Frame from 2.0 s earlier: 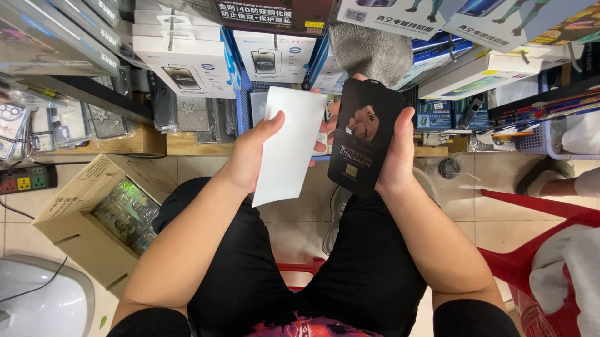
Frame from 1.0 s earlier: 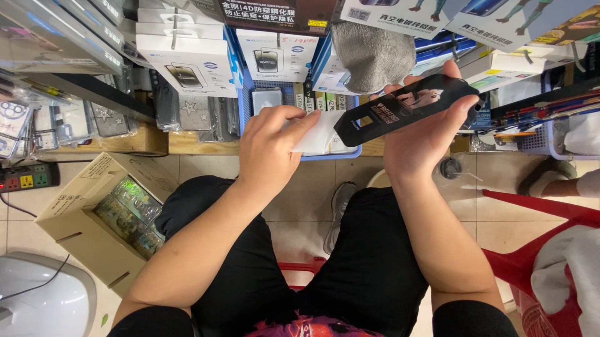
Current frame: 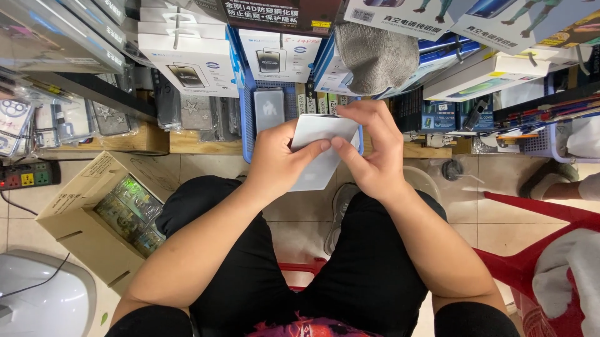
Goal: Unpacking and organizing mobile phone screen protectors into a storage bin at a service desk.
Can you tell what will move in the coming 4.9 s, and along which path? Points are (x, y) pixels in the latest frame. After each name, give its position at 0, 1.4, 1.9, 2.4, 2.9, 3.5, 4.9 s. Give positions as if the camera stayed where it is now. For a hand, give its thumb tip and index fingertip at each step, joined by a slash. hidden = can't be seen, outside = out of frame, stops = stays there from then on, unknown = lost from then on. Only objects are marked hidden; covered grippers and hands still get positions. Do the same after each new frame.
white translucent sleeve: (319, 153) (286, 154) (324, 156) (314, 176) (262, 127) (269, 134) (277, 104)
left hand: (331, 141)/(326, 131) (239, 73)/(266, 92) (315, 129)/(302, 145) (321, 127)/(313, 142) (225, 70)/(236, 94) (262, 121)/(258, 97) (291, 122)/(270, 98)
right hand: (335, 136)/(339, 108) (288, 196)/(290, 206) (314, 148)/(315, 162) (334, 130)/(334, 155) (285, 177)/(283, 190) (325, 159)/(326, 160) (306, 196)/(297, 175)

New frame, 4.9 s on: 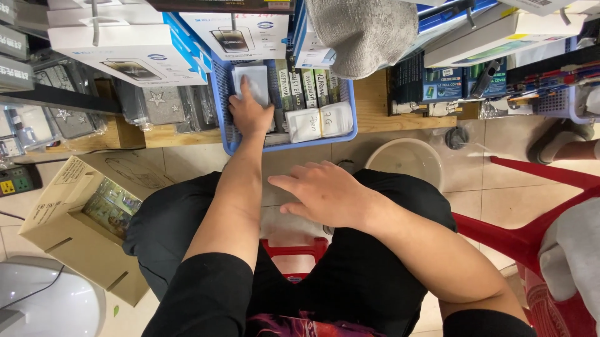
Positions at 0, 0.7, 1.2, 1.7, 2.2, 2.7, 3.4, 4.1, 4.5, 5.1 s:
stack of white sleeved screen protectors: (252, 90) (255, 91) (285, 188) outside outside outside outside (102, 330) (114, 322) (129, 314)
left hand: (270, 105)/(242, 79) (264, 106)/(235, 80) (301, 168)/(261, 115) (195, 313)/(123, 275) outside/(135, 302) (204, 317)/(175, 286) (246, 181)/(262, 114) (249, 173)/(237, 112) (256, 177)/(238, 113) (261, 169)/(237, 104)
right hand: (284, 207)/(273, 181) (292, 204)/(282, 176) (287, 140)/(314, 134) (206, 287)/(189, 258) (185, 325)/(189, 279) (182, 313)/(203, 283) (250, 205)/(256, 196) (261, 202)/(253, 212) (267, 195)/(257, 207) (266, 200)/(255, 205)

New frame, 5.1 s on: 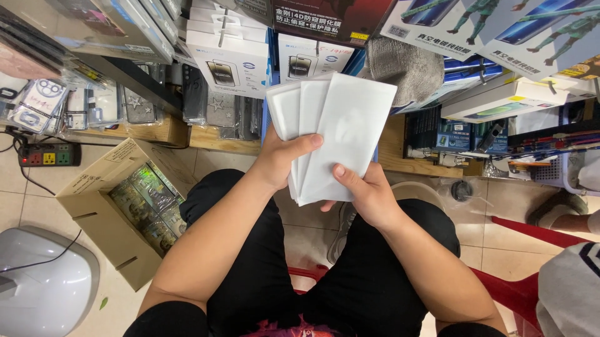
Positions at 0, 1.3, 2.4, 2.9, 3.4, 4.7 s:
stack of white sleeved screen protectors: (328, 138) (334, 129) (337, 120) (340, 114) (344, 109) (363, 94)
left hand: (330, 145)/(319, 99) (319, 121)/(308, 90) (298, 117)/(300, 88) (293, 116)/(296, 88) (292, 117)/(295, 84) (289, 110)/(303, 86)
right hand: (333, 164)/(318, 174) (345, 157)/(321, 170) (362, 150)/(333, 163) (371, 146)/(341, 159) (380, 143)/(349, 155) (403, 136)/(371, 140)

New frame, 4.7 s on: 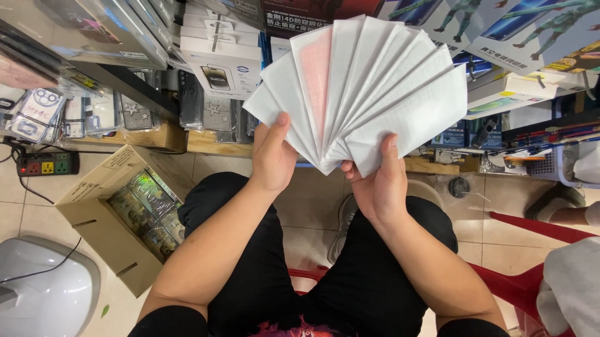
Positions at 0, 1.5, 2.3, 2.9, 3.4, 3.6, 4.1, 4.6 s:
stack of white sleeved screen protectors: (354, 94) (257, 293) (330, 168) (440, 138) (430, 133) (425, 142) (402, 178) (364, 226)
dark holographic screen protector box: hidden (320, 149) (304, 128) (299, 122) (296, 121) (297, 130) (335, 189) (340, 202)
left hand: (283, 111)/(296, 88) (266, 295)/(247, 252) (335, 171)/(322, 156) (301, 135)/(277, 129) (291, 137)/(278, 132) (304, 157)/(285, 146) (323, 218)/(315, 191) (316, 214)/(334, 200)
right hand: (395, 133)/(364, 138) (251, 289)/(245, 259) (319, 183)/(325, 183) (423, 129)/(427, 131) (409, 126)/(417, 125) (401, 139)/(409, 135) (384, 179)/(385, 165) (345, 247)/(357, 197)

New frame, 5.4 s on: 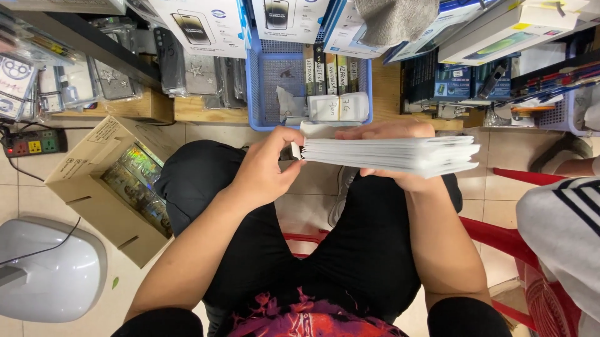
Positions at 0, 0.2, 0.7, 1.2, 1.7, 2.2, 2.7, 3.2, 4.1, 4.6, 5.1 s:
stack of white sleeved screen protectors: (389, 155) (392, 155) (372, 163) (344, 145) (325, 152) (319, 154) (331, 141) hidden hidden hidden hidden
dark holographic screen protector box: (295, 150) (297, 151) (304, 155) (317, 160) (309, 152) (309, 157) (318, 149) (358, 159) (355, 157) (359, 159) (356, 152)
left hand: (300, 162)/(299, 144) (301, 163)/(302, 146) (303, 166)/(310, 142) (307, 166)/(303, 135) (299, 164)/(305, 137) (302, 168)/(308, 139) (308, 162)/(294, 137) (328, 206)/(324, 127) (326, 217)/(328, 136) (337, 215)/(332, 135) (337, 204)/(326, 125)
right hand: (360, 175)/(367, 142) (359, 175)/(365, 143) (333, 172)/(341, 147) (332, 167)/(344, 129) (344, 144)/(338, 141) (335, 155)/(330, 149) (313, 173)/(348, 111) (371, 196)/(400, 137) (359, 194)/(380, 147) (377, 201)/(404, 142) (390, 155)/(396, 112)

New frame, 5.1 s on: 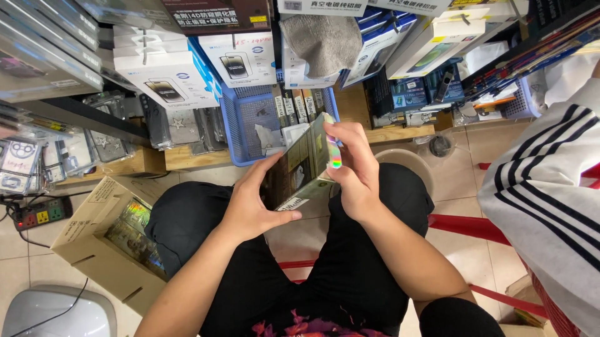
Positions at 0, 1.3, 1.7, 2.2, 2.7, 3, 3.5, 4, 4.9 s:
dark holographic screen protector box: (302, 167) (300, 185) (289, 191) (289, 192) (290, 197) (287, 148) (279, 152) (264, 161) (274, 189)
grey cleaning cloth: (322, 44) (322, 44) (322, 44) (322, 44) (322, 44) (322, 44) (322, 44) (322, 44) (258, 137)
left hand: (301, 216)/(281, 149) (304, 164)/(289, 127) (275, 158)/(278, 147) (271, 159)/(282, 155) (277, 172)/(278, 167) (313, 178)/(275, 127) (269, 153)/(258, 116) (280, 174)/(242, 122) (282, 212)/(267, 164)
right hand: (332, 164)/(328, 128) (328, 147)/(321, 147) (313, 156)/(303, 154) (310, 159)/(299, 155) (311, 171)/(297, 159) (304, 138)/(301, 120) (294, 112)/(285, 105) (340, 68)/(333, 85) (296, 189)/(266, 146)

